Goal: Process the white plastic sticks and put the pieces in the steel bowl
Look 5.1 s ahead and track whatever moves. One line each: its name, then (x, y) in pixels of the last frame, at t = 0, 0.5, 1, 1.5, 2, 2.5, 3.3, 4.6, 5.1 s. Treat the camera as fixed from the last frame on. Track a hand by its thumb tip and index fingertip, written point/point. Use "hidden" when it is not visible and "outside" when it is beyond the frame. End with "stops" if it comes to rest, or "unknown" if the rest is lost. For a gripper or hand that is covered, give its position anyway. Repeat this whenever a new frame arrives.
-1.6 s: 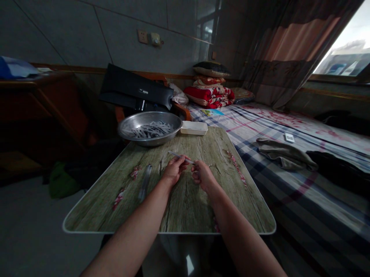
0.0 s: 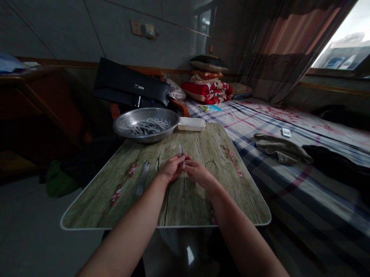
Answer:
white plastic stick: (181, 155) (180, 161) (183, 164) (178, 162) hidden hidden hidden hidden hidden
white plastic stick: (142, 178) (142, 178) (142, 178) (142, 178) (142, 178) (142, 177) (186, 158) stops
left hand: (185, 155)/(185, 155) (183, 159)/(183, 156) (185, 159)/(188, 158) (181, 158)/(180, 153) (156, 113)/(154, 113) (147, 177)/(144, 179) (188, 159)/(185, 155) (190, 153)/(189, 160) (188, 153)/(188, 160)
right hand: (181, 164)/(184, 167) (202, 150)/(197, 154) (207, 147)/(197, 150) (205, 151)/(201, 151) (202, 153)/(200, 153) (201, 154)/(199, 153) (192, 153)/(186, 160) (185, 160)/(186, 162) (184, 159)/(185, 164)

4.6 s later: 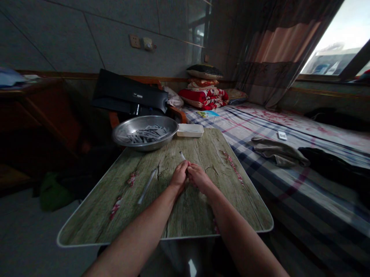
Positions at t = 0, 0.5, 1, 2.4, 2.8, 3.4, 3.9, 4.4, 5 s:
white plastic stick: (186, 163) (185, 163) (180, 165) (180, 161) (180, 161) (179, 161) (179, 161) (173, 160) (174, 164)
left hand: (189, 160)/(189, 167) (187, 160)/(188, 167) (182, 157)/(183, 162) (184, 159)/(185, 162) (184, 158)/(184, 162) (184, 158)/(184, 161) (185, 159)/(184, 161) (176, 156)/(177, 161) (175, 158)/(175, 156)
right hand: (185, 167)/(186, 169) (184, 166)/(184, 172) (192, 164)/(192, 167) (193, 161)/(195, 170) (193, 161)/(194, 169) (191, 162)/(193, 167) (193, 160)/(193, 169) (192, 167)/(191, 168) (183, 190)/(186, 187)

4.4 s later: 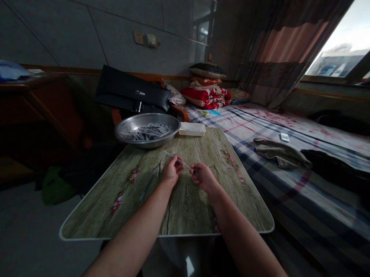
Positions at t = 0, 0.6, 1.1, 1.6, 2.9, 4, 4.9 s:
white plastic stick: (175, 158) (175, 162) (177, 162) (179, 169) (182, 167) hidden hidden
white plastic stick: (149, 183) (149, 183) (149, 183) (149, 183) (149, 183) (149, 183) (188, 165)
left hand: (178, 154)/(178, 159) (177, 156)/(177, 154) (178, 158)/(180, 156) (182, 161)/(182, 162) (184, 163)/(185, 162) (160, 141)/(156, 138) (186, 159)/(187, 158)
right hand: (194, 166)/(192, 167) (184, 188)/(187, 186) (184, 183)/(184, 182) (194, 172)/(194, 166) (195, 169)/(193, 163) (193, 175)/(189, 170) (194, 160)/(189, 167)

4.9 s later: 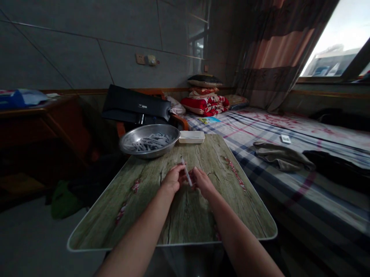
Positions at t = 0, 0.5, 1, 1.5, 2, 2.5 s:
left hand: (186, 167)/(186, 166) (190, 168)/(194, 169) (191, 167)/(191, 171) stops
right hand: (193, 168)/(189, 174) (188, 176)/(185, 172) (186, 173)/(184, 176) stops

